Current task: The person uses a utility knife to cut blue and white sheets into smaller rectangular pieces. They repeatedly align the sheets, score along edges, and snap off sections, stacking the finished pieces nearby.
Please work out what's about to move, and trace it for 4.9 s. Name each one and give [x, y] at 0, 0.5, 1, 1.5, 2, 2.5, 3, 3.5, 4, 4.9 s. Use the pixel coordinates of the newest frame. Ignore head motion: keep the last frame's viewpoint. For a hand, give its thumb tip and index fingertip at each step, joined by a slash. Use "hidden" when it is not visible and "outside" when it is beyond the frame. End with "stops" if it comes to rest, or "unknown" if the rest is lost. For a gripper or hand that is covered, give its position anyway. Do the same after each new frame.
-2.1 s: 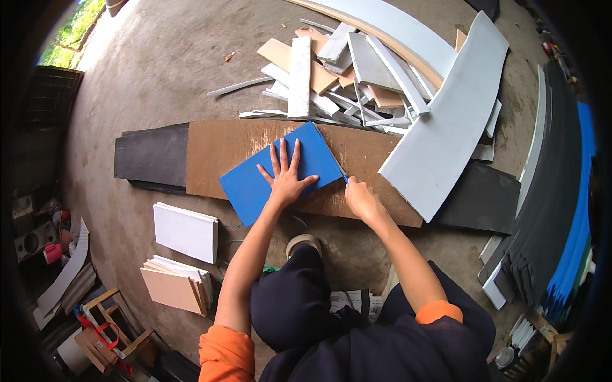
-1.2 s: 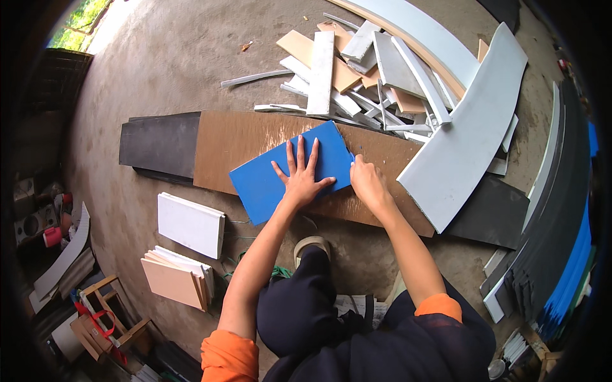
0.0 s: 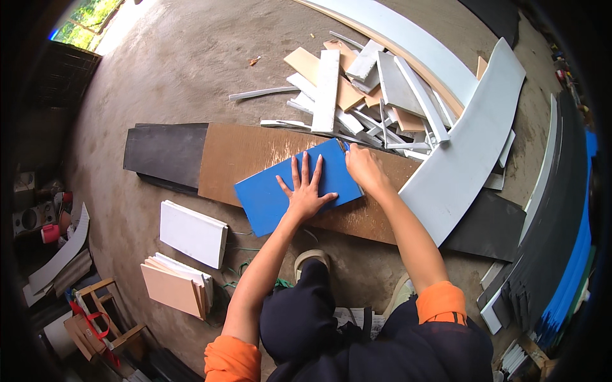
blue rectangular sheet: [298, 186] [298, 186] [298, 186] [297, 186] [262, 165] [237, 161] stops
white rectangular foam sheet: hidden hidden hidden hidden [320, 183] [349, 200] [295, 205] [291, 202] [292, 203] [291, 209]
blue utility knife: [348, 149] [349, 159] [358, 166] [370, 187] [388, 184] [446, 211] [405, 220] [387, 193] [376, 188] [375, 192]
right hand: [348, 152]/[355, 155] [352, 166]/[356, 169] [353, 164]/[359, 173] [362, 189]/[369, 186] [373, 178]/[382, 178] [430, 204]/[438, 201] [399, 227]/[399, 212] [385, 200]/[391, 194] [375, 195]/[381, 197] [373, 201]/[381, 205]

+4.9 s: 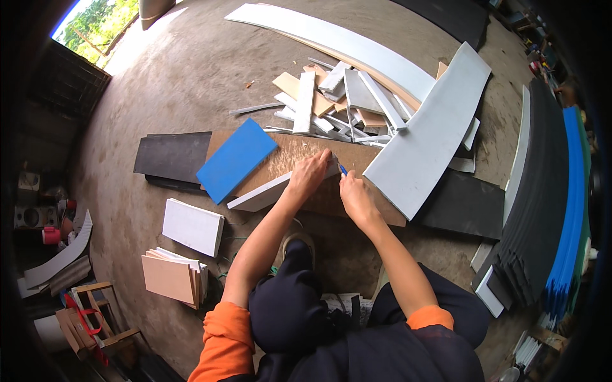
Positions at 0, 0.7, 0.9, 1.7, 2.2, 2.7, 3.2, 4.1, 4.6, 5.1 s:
blue utility knife: [343, 170] [344, 171] [344, 171] [357, 166] [345, 169] [343, 168] [345, 174] [346, 179] [344, 173] [349, 198]
right hand: [342, 176]/[350, 182] [343, 176]/[350, 183] [342, 174]/[349, 181] [353, 174]/[360, 168] [345, 177]/[354, 175] [340, 173]/[350, 176] [342, 180]/[352, 182] [344, 186]/[354, 188] [342, 179]/[351, 181] [348, 203]/[356, 205]

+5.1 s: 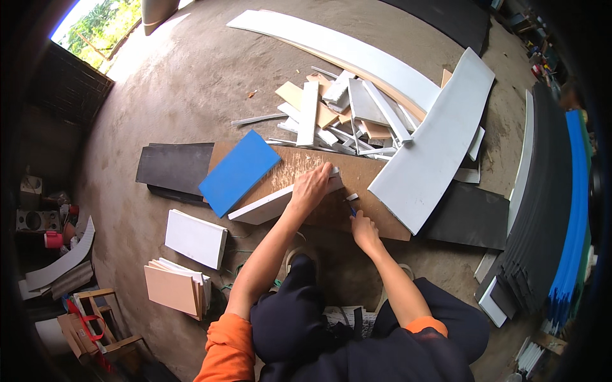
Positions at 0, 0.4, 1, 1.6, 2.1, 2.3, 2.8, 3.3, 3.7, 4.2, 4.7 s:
white rectangular foam sheet: [282, 200] [307, 194] [297, 194] [299, 201] [299, 204] stops
blue utility knife: [354, 212] [381, 181] [375, 189] [373, 213] [367, 211] [368, 211] [360, 203] [363, 206] stops
left hand: [331, 180]/[327, 171] [331, 170]/[320, 159] [345, 217]/[340, 177] [348, 197]/[345, 186] [342, 198]/[345, 187] stops
right hand: [352, 216]/[360, 218] [367, 189]/[377, 188] [356, 190]/[367, 190] [367, 213]/[373, 214] [369, 211]/[368, 217] [369, 211]/[369, 219] [363, 204]/[367, 215] [365, 206]/[369, 219] [366, 211]/[369, 225] [361, 208]/[366, 219] [362, 211]/[368, 219]

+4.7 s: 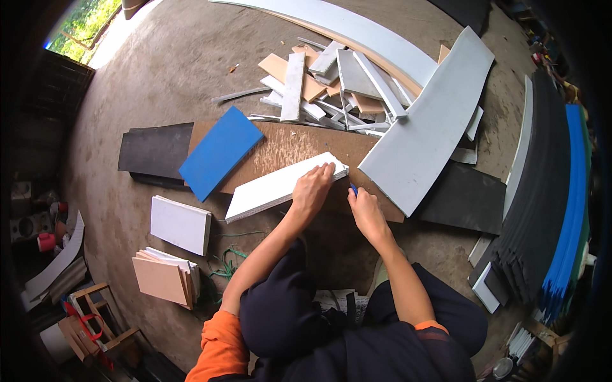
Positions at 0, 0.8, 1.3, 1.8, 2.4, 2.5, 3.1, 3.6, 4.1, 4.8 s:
blue utility knife: [354, 190] [352, 188] [353, 193] [353, 191] [350, 190] [351, 187] [350, 179] [348, 176] [347, 177] [346, 185]
right hand: [351, 191]/[357, 200] [348, 190]/[355, 197] [350, 195]/[355, 202] [349, 194]/[355, 202] [347, 196]/[352, 200] [347, 192]/[351, 193] [345, 181]/[350, 184] [351, 182]/[349, 181] [350, 180]/[349, 180] [343, 185]/[348, 190]

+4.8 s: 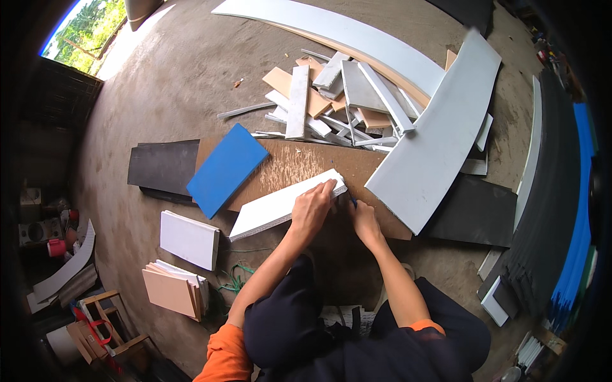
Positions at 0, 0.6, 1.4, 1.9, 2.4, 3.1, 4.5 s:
white rectangular foam sheet: [286, 204] [284, 193] [403, 200] [349, 241] [344, 229] [286, 216] [269, 201]
blue utility knife: [354, 202] [384, 153] [499, 168] [461, 191] [429, 169] [426, 168] [405, 179]
left hand: [333, 198]/[332, 184] [327, 197]/[337, 173] [424, 299]/[446, 170] [387, 183]/[362, 136] [373, 202]/[353, 165] [376, 188]/[376, 170] [271, 190]/[271, 164]
right hand: [351, 203]/[356, 208] [359, 149]/[371, 151] [480, 163]/[469, 174] [435, 195]/[436, 188] [402, 178]/[411, 177] [401, 175]/[409, 174] [393, 170]/[391, 162]

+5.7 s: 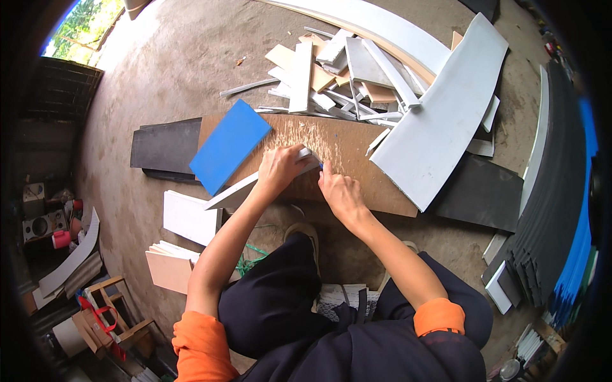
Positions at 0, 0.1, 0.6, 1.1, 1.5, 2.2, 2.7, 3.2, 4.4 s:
white rectangular foam sheet: [258, 183] [259, 183] [259, 188] [258, 183] [259, 182] [259, 181] [253, 182] [268, 178] [340, 209]
blue utility knife: [322, 167] [322, 166] [322, 169] [323, 167] [320, 169] [318, 166] [337, 163] [357, 180] [357, 180]
left hand: [309, 160]/[299, 155] [309, 159]/[298, 156] [309, 166]/[300, 162] [309, 163]/[302, 156] [307, 162]/[301, 155] [305, 162]/[301, 153] [299, 159]/[294, 151] [229, 140]/[230, 129] [354, 191]/[340, 156]
right hand: [323, 175]/[331, 173] [322, 175]/[331, 172] [323, 180]/[332, 176] [324, 175]/[332, 172] [319, 180]/[328, 175] [318, 176]/[325, 170] [334, 169]/[341, 166] [368, 98]/[366, 92] [469, 127]/[450, 135]

